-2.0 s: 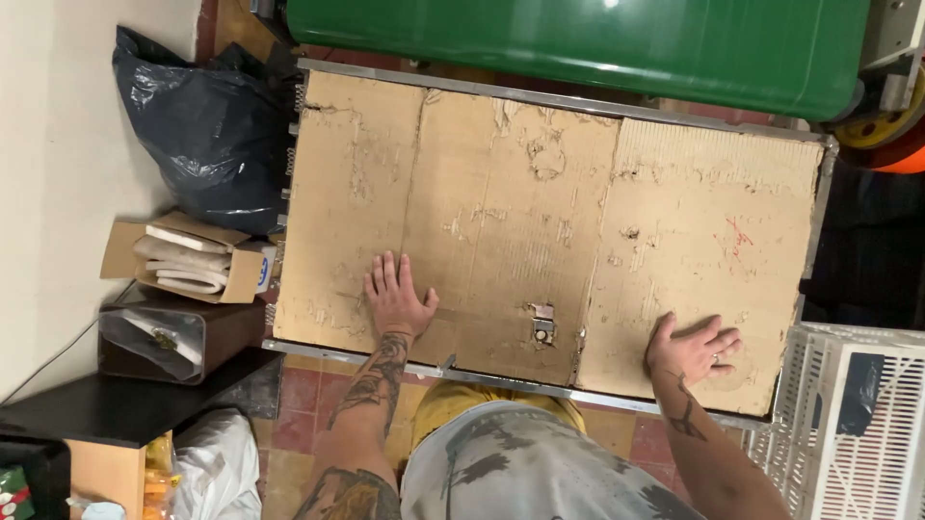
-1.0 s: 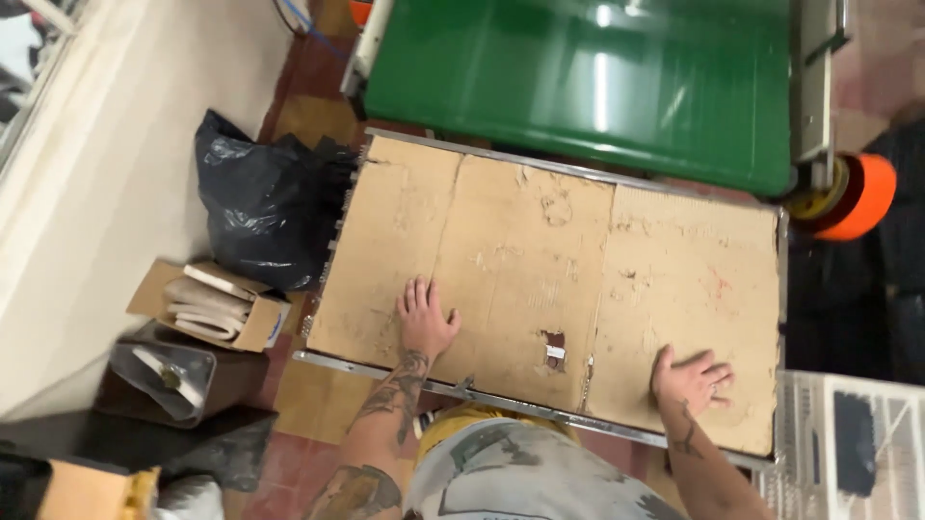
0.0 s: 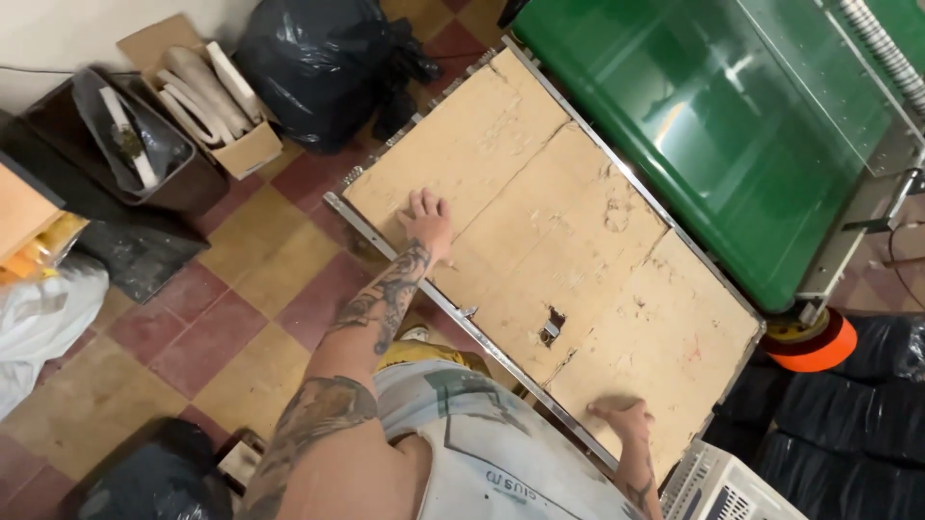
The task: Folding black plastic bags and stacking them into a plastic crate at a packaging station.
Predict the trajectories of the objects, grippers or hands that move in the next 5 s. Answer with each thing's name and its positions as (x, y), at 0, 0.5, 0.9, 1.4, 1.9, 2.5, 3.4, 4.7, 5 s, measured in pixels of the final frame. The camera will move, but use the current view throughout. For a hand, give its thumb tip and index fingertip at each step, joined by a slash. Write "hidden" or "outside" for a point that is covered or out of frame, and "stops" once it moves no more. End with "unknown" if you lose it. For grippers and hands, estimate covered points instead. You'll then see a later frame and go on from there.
left hand: (450, 264)/(441, 198) (450, 265)/(440, 200) (453, 266)/(440, 199) (453, 269)/(442, 201) (454, 274)/(442, 203) (447, 213)/(442, 220) (457, 271)/(442, 205) stops
right hand: (587, 409)/(638, 406) (588, 409)/(614, 407) (592, 407)/(639, 405) (591, 413)/(644, 413) (592, 418)/(647, 416) (592, 413)/(603, 406) (591, 414)/(649, 412) stops

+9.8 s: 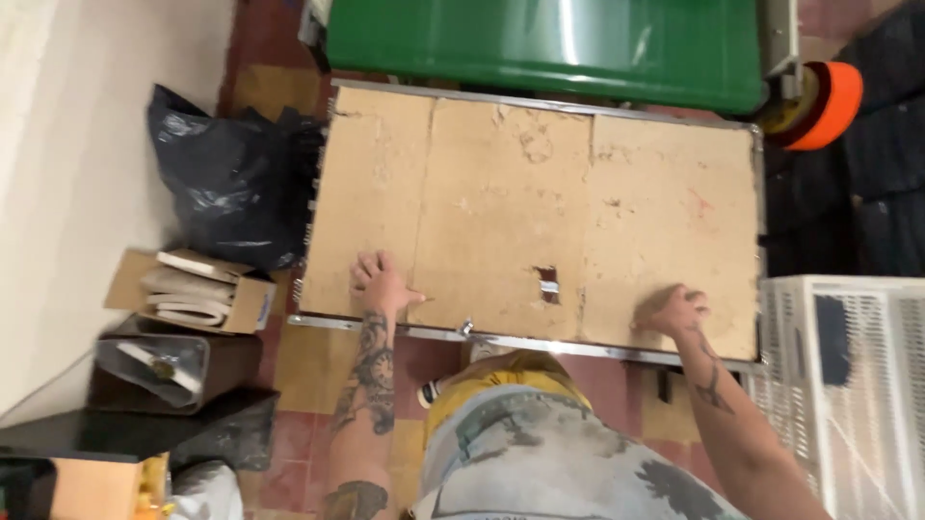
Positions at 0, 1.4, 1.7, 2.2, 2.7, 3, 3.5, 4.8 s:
right hand: (633, 324)/(684, 284) (633, 323)/(683, 289) (628, 321)/(681, 284) (653, 318)/(686, 290) (653, 321)/(695, 297) (660, 313)/(688, 293) (651, 323)/(689, 292) (649, 333)/(695, 293)

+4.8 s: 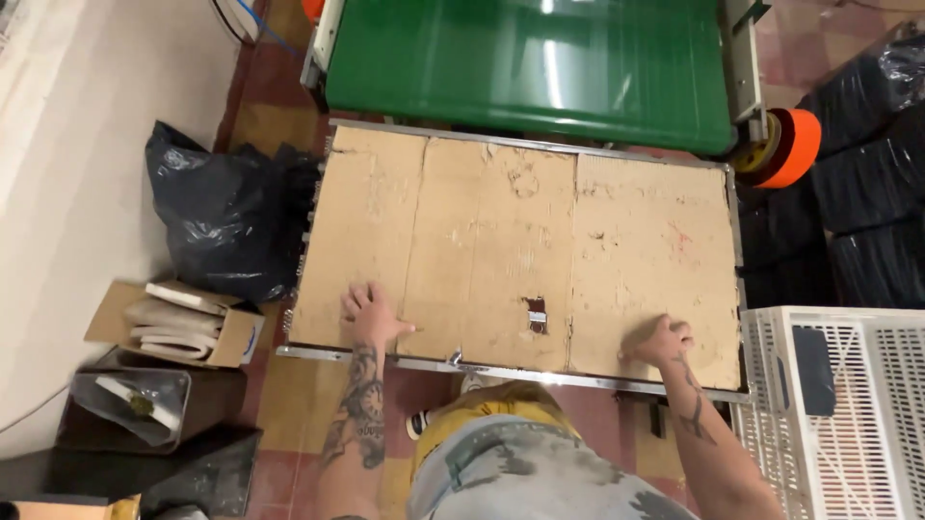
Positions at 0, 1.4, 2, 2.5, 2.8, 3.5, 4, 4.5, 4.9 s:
left hand: (415, 328)/(368, 281) (415, 328)/(370, 284) (414, 328)/(369, 284) (414, 329)/(370, 285) (415, 329)/(369, 285) (414, 330)/(369, 286) (406, 315)/(374, 295) (457, 187)/(463, 195) (435, 130)/(444, 137)
right hand: (623, 355)/(666, 316) (619, 355)/(669, 315) (618, 355)/(669, 315) (619, 354)/(668, 316) (619, 355)/(669, 317) (616, 355)/(667, 317) (623, 343)/(648, 326) (608, 218)/(604, 228) (617, 127)/(604, 136)

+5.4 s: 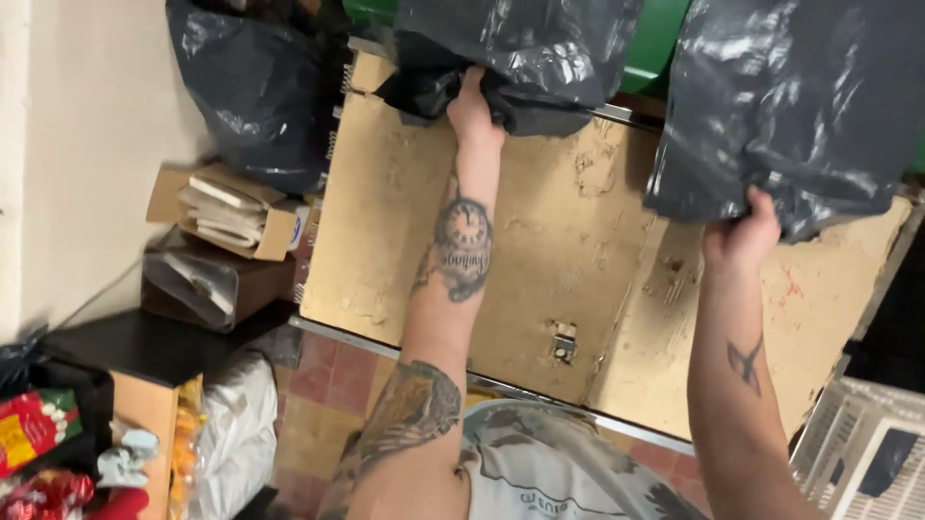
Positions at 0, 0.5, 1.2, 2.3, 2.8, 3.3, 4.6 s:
black plastic bag: (509, 58) (411, 274) (439, 311) (375, 469) (492, 222) (462, 208) (477, 257)
black plastic bag: (788, 108) (706, 260) stops
left hand: (474, 65)/(474, 74) (417, 300)/(413, 277) (426, 355)/(434, 350) outside/(244, 470) (414, 151)/(402, 145) (394, 158)/(391, 148) (406, 288)/(392, 297)
right hand: (749, 189)/(753, 173) (590, 308)/(579, 323) (492, 386)/(498, 371) outside (578, 184)/(598, 181) (567, 193)/(585, 169) (441, 207)/(470, 193)

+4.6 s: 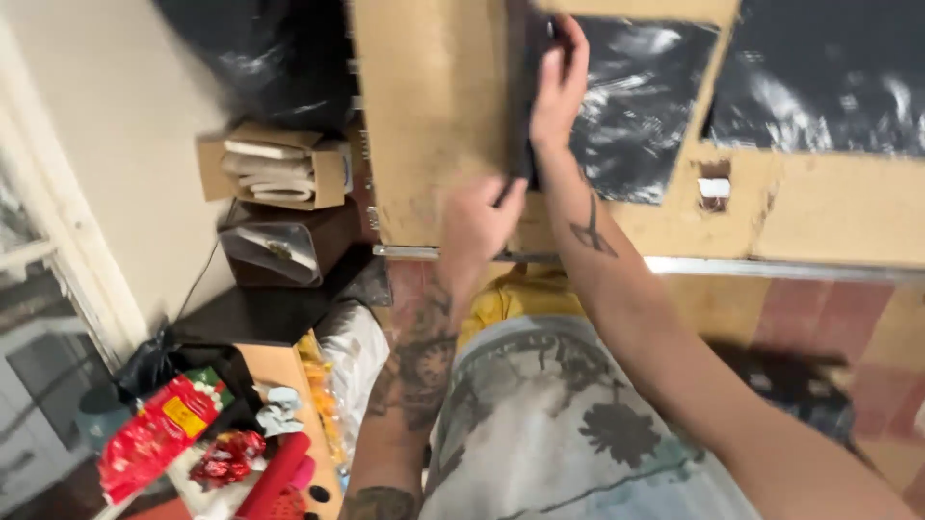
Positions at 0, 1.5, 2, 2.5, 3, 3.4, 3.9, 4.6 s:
black plastic bag: (607, 108) (617, 101) (489, 124) (495, 139) stops
black plastic bag: (824, 75) (824, 75) (824, 75) outside outside outside outside (908, 6)
left hand: (520, 179)/(506, 195) (578, 142)/(561, 158) (452, 135)/(431, 134) (875, 158)/outside outside outside (916, 446)/outside outside
right hand: (531, 63)/(564, 29) (645, 78)/(660, 39) (785, 302)/(792, 287) (817, 328)/(820, 312) outside outside outside outside

